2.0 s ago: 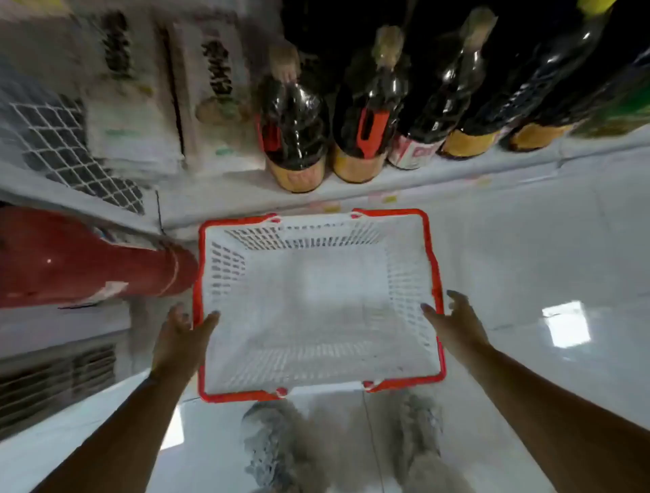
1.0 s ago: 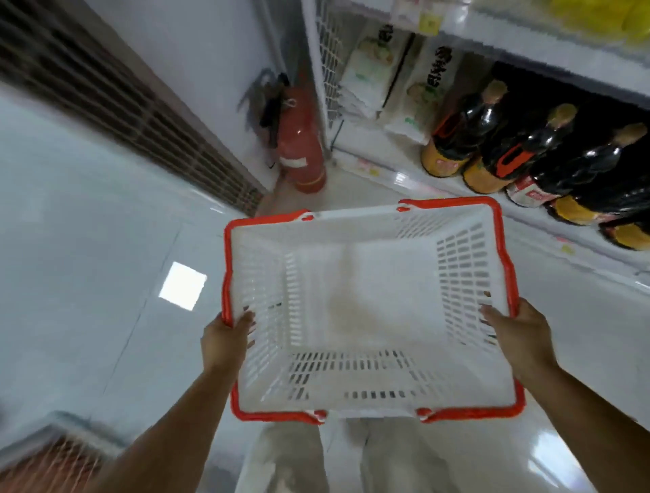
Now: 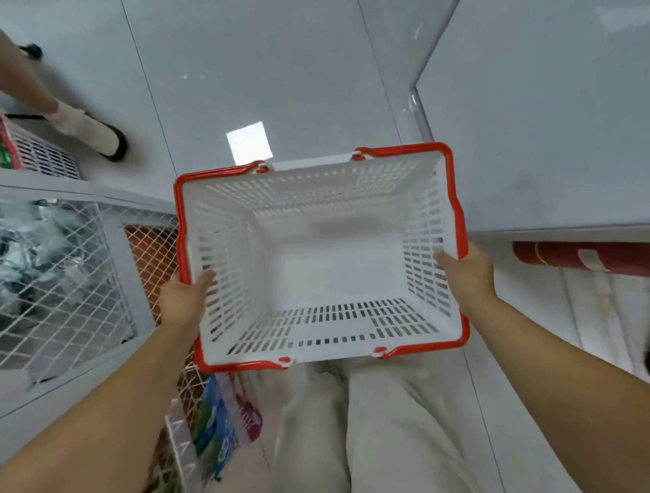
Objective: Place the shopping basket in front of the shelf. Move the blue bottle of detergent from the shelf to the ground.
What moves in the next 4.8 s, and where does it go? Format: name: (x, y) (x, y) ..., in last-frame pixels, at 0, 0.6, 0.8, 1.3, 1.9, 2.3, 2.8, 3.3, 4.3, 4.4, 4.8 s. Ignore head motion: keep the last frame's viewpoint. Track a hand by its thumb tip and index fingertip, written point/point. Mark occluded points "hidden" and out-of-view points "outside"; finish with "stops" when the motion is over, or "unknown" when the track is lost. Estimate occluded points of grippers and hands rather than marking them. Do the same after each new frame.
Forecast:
white shopping basket with red handles: (323, 259) outside outside outside outside outside outside outside (409, 16) stops
left hand: (213, 272)/(206, 269) (147, 4)/(146, 16) outside outside outside outside outside outside outside outside outside
right hand: (436, 249)/(438, 243) outside outside outside outside outside outside outside outside outside outside

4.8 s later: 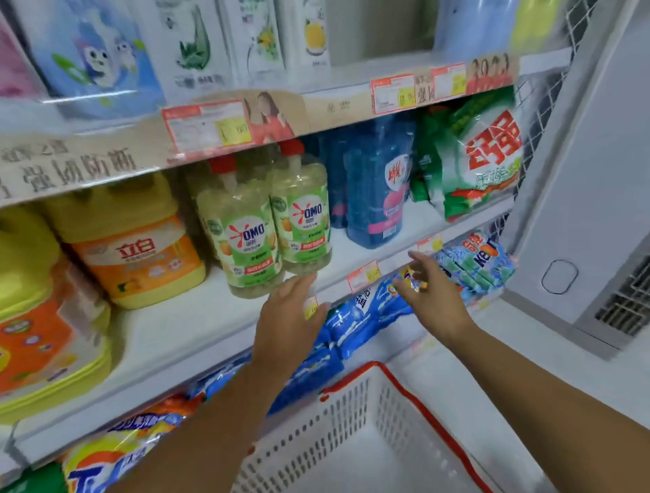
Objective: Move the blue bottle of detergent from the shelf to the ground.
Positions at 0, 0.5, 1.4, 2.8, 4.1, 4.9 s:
blue pump bottle of detergent: (378, 183) (379, 182) (382, 183) (426, 172) (371, 336) (365, 353)
left hand: (325, 303)/(311, 272) (335, 284)/(323, 261) (384, 206)/(345, 193) (423, 212)/(398, 178) (396, 416)/(327, 326) (358, 429)/(325, 366)
right hand: (392, 283)/(405, 256) (356, 221)/(395, 180) (373, 226)/(391, 186) (422, 204)/(420, 184) (365, 302)/(373, 249) (374, 324)/(376, 260)

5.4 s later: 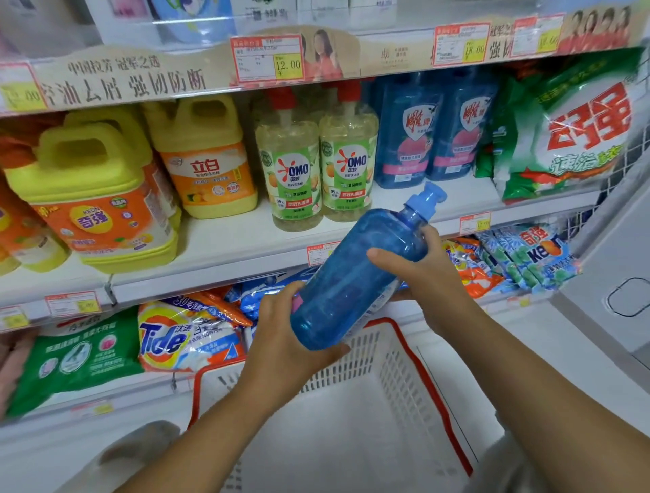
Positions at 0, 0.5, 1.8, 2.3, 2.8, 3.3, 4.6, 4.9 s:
blue pump bottle of detergent: (361, 274) (364, 281) (490, 315) (468, 354) stops
blue pump bottle of detergent: (408, 130) (408, 130) (408, 130) (408, 130) (408, 130) (408, 130) (441, 143) (480, 180)
left hand: (354, 351)/(317, 281) (361, 354)/(323, 285) (437, 342)/(402, 308) (421, 348)/(399, 316) (434, 311)/(421, 266) (385, 240)/(382, 220) (388, 241)/(383, 223) (420, 257)/(384, 204)
right hand: (366, 251)/(392, 221) (377, 263)/(381, 229) (483, 309)/(502, 282) (456, 350)/(477, 328) (501, 327)/(518, 288) (421, 172)/(441, 142) (429, 156)/(442, 145) (464, 201)/(474, 186)

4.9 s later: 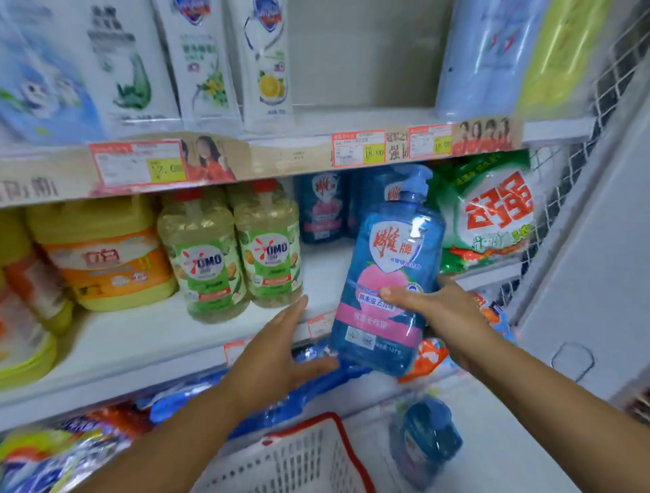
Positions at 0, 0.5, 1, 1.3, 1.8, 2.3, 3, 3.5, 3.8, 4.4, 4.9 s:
blue pump bottle of detergent: (391, 280) (287, 431) (299, 431) (305, 424) (295, 434) (315, 399) (323, 391) (327, 425) (334, 433) (488, 415) (504, 468)
left hand: (339, 364)/(308, 292) outside/(264, 443) outside/(271, 419) outside/(259, 407) outside/(259, 452) outside/(274, 428) outside/(262, 389) outside/(270, 427) outside/(279, 431) (397, 463)/(369, 406) (388, 456)/(360, 418)
right hand: (381, 298)/(391, 280) (269, 418)/(332, 304) (307, 418)/(323, 335) (306, 407)/(325, 344) (319, 414)/(316, 358) (301, 391)/(336, 344) (302, 398)/(342, 338) (328, 442)/(341, 359) (352, 441)/(357, 379) (493, 431)/(510, 372) (488, 457)/(513, 429)

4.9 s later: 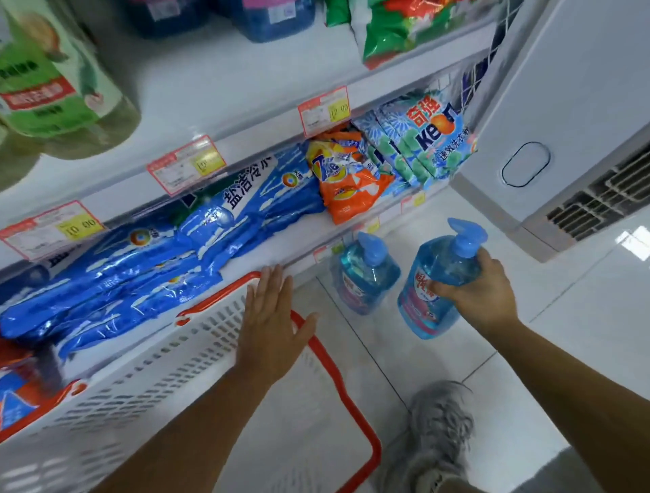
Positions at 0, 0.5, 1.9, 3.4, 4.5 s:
blue pump bottle of detergent: (441, 283) (419, 259) (417, 265) stops
blue pump bottle of detergent: (269, 17) hidden outside (133, 203) (58, 344)
left hand: (316, 308)/(287, 273) (312, 310)/(289, 277) (209, 149)/(205, 130) (15, 492)/(122, 315) outside/(3, 357)
right hand: (425, 283)/(454, 249) (403, 273)/(428, 243) outside outside/(54, 225) outside

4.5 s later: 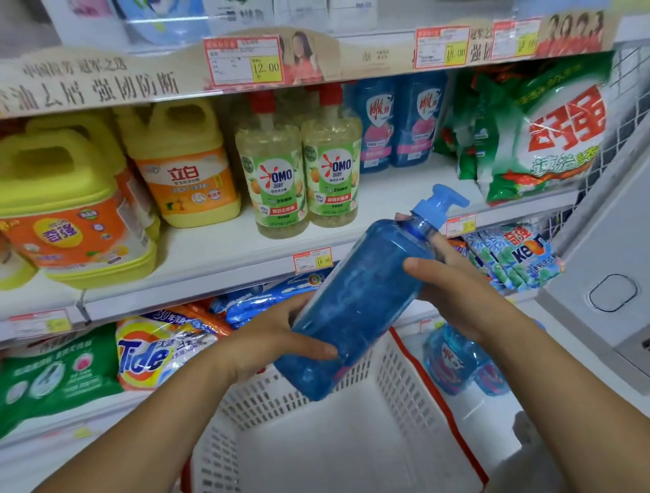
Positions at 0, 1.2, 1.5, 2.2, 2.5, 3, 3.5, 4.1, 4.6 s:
blue pump bottle of detergent: (361, 303) (394, 282) (376, 322) (395, 305) (416, 317) (567, 371) (506, 405) (495, 381) (495, 381)
left hand: (340, 359)/(341, 302) (370, 367)/(342, 280) (351, 389)/(361, 326) (364, 364)/(363, 324) (389, 378)/(383, 329) (479, 377)/(462, 342) (449, 383)/(422, 339) (448, 345)/(432, 306) (408, 224)/(392, 197)
right hand: (404, 267)/(391, 222) (409, 253)/(420, 233) (412, 284)/(399, 237) (434, 278)/(427, 240) (458, 304)/(449, 261) (566, 374)/(592, 331) (491, 394)/(523, 388) (546, 362)/(575, 350) (458, 180)/(470, 158)

